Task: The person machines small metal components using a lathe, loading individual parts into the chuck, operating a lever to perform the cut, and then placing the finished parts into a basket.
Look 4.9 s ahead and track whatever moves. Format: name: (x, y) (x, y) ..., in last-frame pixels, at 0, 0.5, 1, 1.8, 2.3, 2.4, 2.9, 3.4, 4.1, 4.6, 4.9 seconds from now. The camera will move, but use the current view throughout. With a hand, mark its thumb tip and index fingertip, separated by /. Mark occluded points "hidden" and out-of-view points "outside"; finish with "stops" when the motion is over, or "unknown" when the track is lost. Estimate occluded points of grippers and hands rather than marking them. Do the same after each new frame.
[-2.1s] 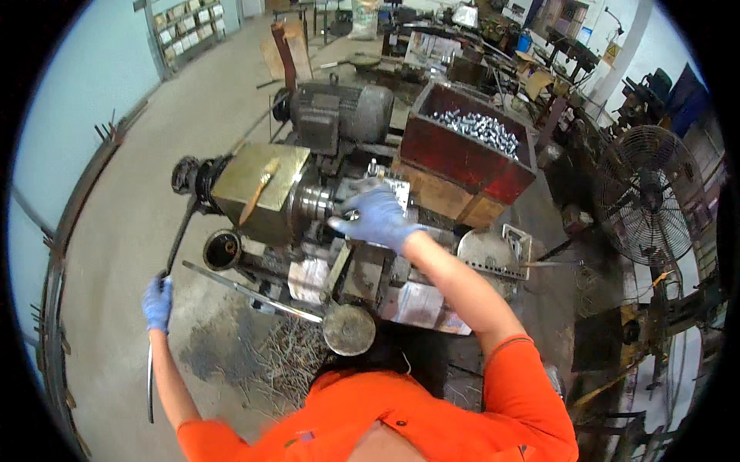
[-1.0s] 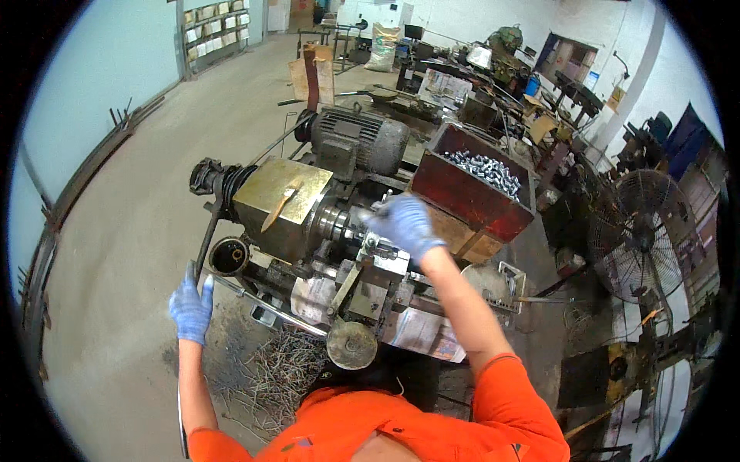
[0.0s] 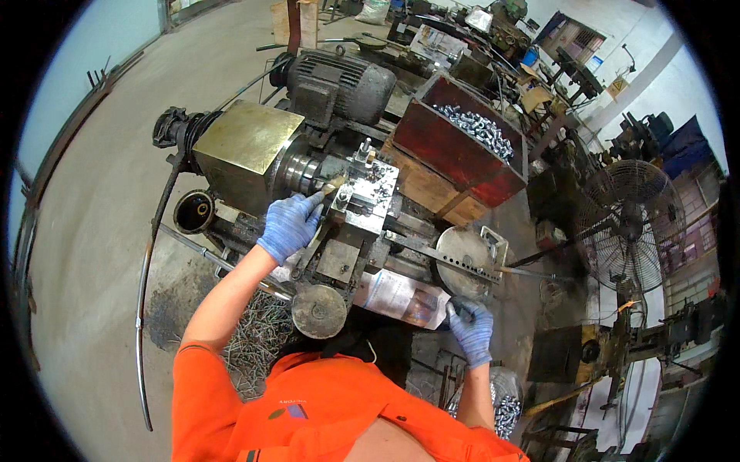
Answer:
wooden-handled brush: (325, 191) (251, 149) stops
long curved clamping lever: (145, 277) (145, 277) (145, 277) (145, 277) (145, 277) (145, 277) (145, 277) (145, 277) (141, 302) (112, 253) (120, 243)
small metal part: (464, 312) (478, 325) (479, 397) hidden hidden hidden hidden hidden hidden hidden hidden
small metal part: hidden hidden hidden hidden hidden hidden (370, 257) (342, 216) (333, 200) (327, 189) (323, 183)
left hand: (320, 208)/(321, 197) (247, 164)/(246, 151) (200, 157)/(195, 145) (159, 180)/(156, 167) (400, 274)/(390, 264) (407, 281)/(398, 278) (356, 247)/(371, 257) (220, 216)/(231, 221) (149, 303)/(140, 299) (102, 269)/(101, 264) (133, 247)/(130, 245)
right hand: (450, 308)/(456, 303) (465, 317)/(473, 314) (475, 391)/(479, 398) (491, 392)/(498, 399) (422, 321)/(434, 300) (398, 316)/(406, 289) (362, 298)/(364, 277) (326, 222)/(336, 206) (305, 203)/(328, 188) (312, 198)/(335, 192) (332, 193)/(346, 185)

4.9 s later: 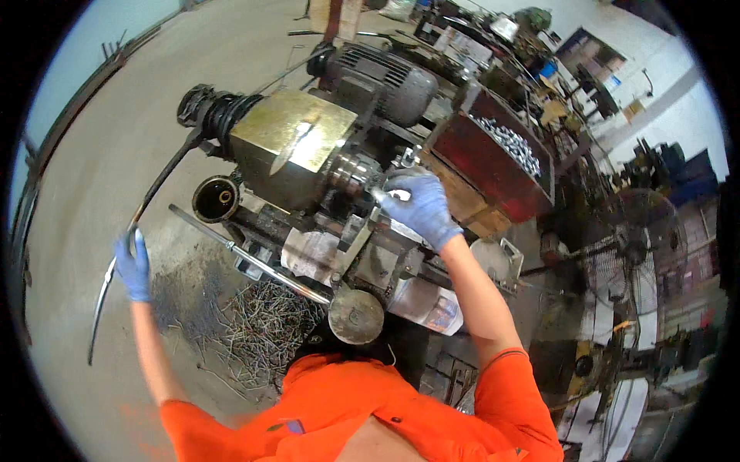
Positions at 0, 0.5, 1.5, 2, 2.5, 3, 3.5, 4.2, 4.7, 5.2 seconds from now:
long curved clamping lever: (129, 231) (131, 257) stops
steel carriage feed lever: (541, 292) (531, 298) (509, 353) (504, 358) (504, 358) (504, 358) (503, 357) (502, 359) stops
lathe carriage with tool block: (411, 195) (411, 195) (397, 196) stops
left hand: (143, 235)/(139, 232) (230, 254)/(228, 252) (196, 212)/(201, 221) stops
right hand: (378, 197)/(390, 189) (514, 286)/(520, 284) (519, 399)/(524, 402) (506, 409)/(513, 413) (505, 411)/(512, 415) (505, 411)/(511, 416) (505, 412)/(510, 416) (501, 414)/(509, 418) stops

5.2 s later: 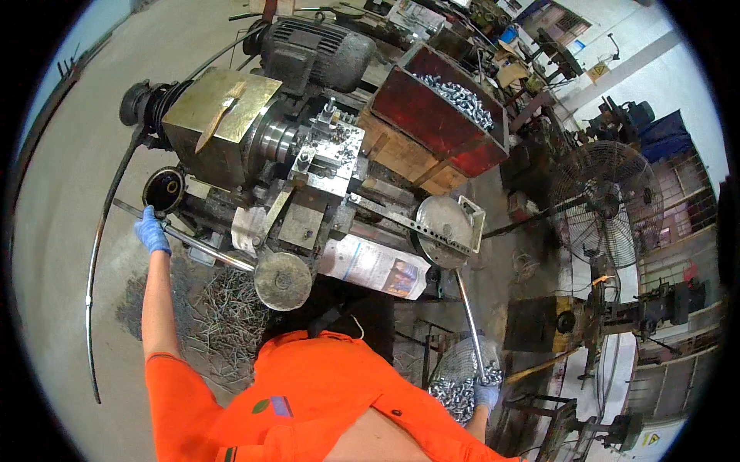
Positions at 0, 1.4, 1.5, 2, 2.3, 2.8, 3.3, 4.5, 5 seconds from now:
long curved clamping lever: (94, 256) (94, 256) (94, 256) (94, 256) (94, 256) (94, 256) (94, 256) (125, 237) (118, 262)
steel carriage feed lever: (472, 326) (474, 320) (490, 311) (510, 265) stops
lathe carriage with tool block: (330, 156) (335, 154) (336, 155) (345, 155) stops
small metal part: hidden hidden hidden (296, 149) (296, 149) (296, 149) (296, 149) hidden (444, 185)
left hand: (151, 201)/(157, 208) (148, 203)/(156, 209) (149, 206)/(155, 211) (146, 222)/(155, 223) (202, 243)/(194, 238) (211, 244)/(203, 243) (204, 250)/(199, 250) (132, 246)/(118, 242) (218, 129)/(205, 108)
right hand: (479, 380)/(491, 384) (470, 330)/(483, 327) (487, 312)/(498, 311) (478, 273)/(498, 267) (461, 310)/(469, 312) (446, 250)/(453, 249) (371, 201)/(379, 193) (290, 145)/(317, 145) (427, 179)/(437, 169)

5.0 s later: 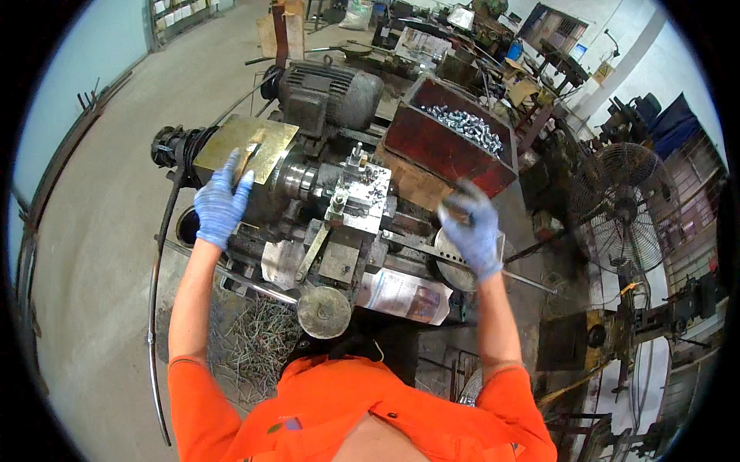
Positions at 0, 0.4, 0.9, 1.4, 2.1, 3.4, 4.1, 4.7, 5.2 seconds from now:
wooden-handled brush: (247, 157) (317, 194) (258, 174) (243, 156) stops
long curved clamping lever: (154, 295) (154, 295) (154, 295) (154, 295) (154, 295) (156, 295) (157, 296) (125, 280) (125, 285)
small metal part: (459, 214) (468, 308) (477, 353) (482, 384) hidden hidden hidden hidden hidden
small metal part: hidden hidden hidden hidden hidden (333, 203) (312, 182) (318, 190) (318, 190)
left hand: (246, 174)/(233, 155) (310, 210)/(309, 198) (258, 187)/(256, 175) (222, 172)/(212, 151) (147, 206)/(144, 193) (149, 295)/(154, 305) (151, 302)/(153, 309) (117, 304)/(114, 298) (161, 278)/(157, 272)
right hand: (441, 210)/(450, 199) (454, 303)/(457, 299) (474, 309)/(479, 307) (482, 377)/(485, 385) (508, 378)/(508, 380) (327, 213)/(334, 195) (300, 181)/(324, 184) (292, 174)/(314, 175) (391, 177)/(397, 183)

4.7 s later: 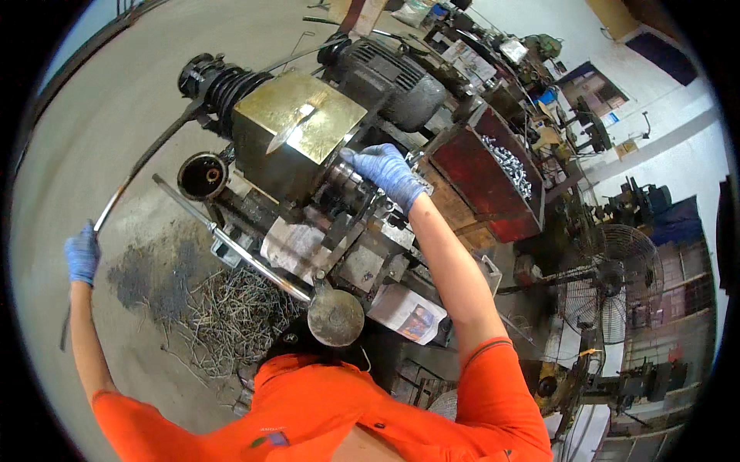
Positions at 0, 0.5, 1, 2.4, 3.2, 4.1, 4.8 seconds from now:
steel carriage feed lever: (512, 327) (512, 327) (512, 321) (472, 374) (471, 374) stops
lathe carriage with tool block: (399, 225) (399, 225) (399, 225) (398, 202) stops
left hand: (90, 238)/(89, 230) (146, 222)/(143, 214) (205, 232)/(202, 230) (186, 185)/(189, 194) stops
right hand: (337, 156)/(354, 163) (443, 198)/(443, 203) (504, 310)/(508, 310) (471, 425)/(475, 432) (468, 428)/(474, 432) (464, 428)/(470, 434) (460, 426)/(468, 435)

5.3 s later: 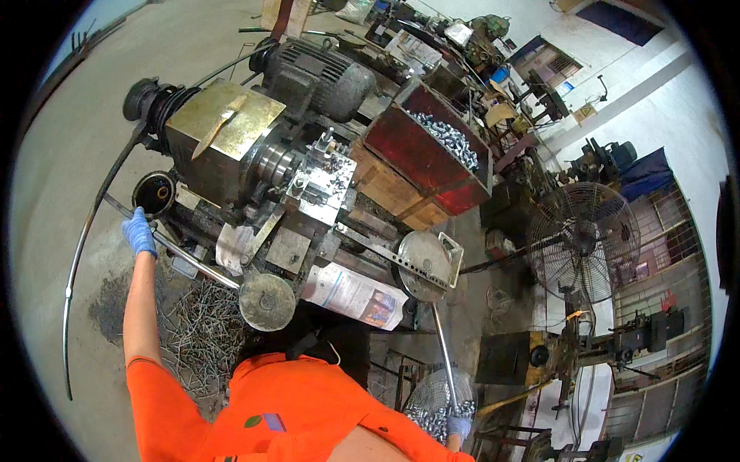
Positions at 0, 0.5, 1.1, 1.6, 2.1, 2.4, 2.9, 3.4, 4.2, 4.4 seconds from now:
long curved clamping lever: (76, 254) (76, 254) (76, 254) (76, 254) (76, 254) (76, 254) (76, 254) (91, 257) (128, 228) (153, 247)
steel carriage feed lever: (445, 355) (442, 355) (440, 356) (472, 304) (477, 288) stops
small metal part: hidden hidden hidden (271, 174) (271, 174) (271, 174) (271, 174) (262, 187) (243, 214) (238, 223)
left hand: (139, 207)/(144, 213) (136, 207)/(140, 213) (135, 206)/(139, 213) (136, 212)/(140, 219) (172, 252)/(162, 245) (184, 261)/(173, 261) (141, 255)/(139, 248) (89, 269)/(85, 288) (132, 231)/(127, 222) (241, 234)/(240, 223)
right hand: (450, 412)/(463, 416) (449, 410)/(458, 420) (437, 379)/(453, 378) (475, 306)/(487, 305) (432, 327)/(447, 326) (425, 335)/(431, 336) (342, 213)/(352, 202) (253, 182)/(268, 177) (266, 180)/(284, 176) (266, 274)/(285, 260)

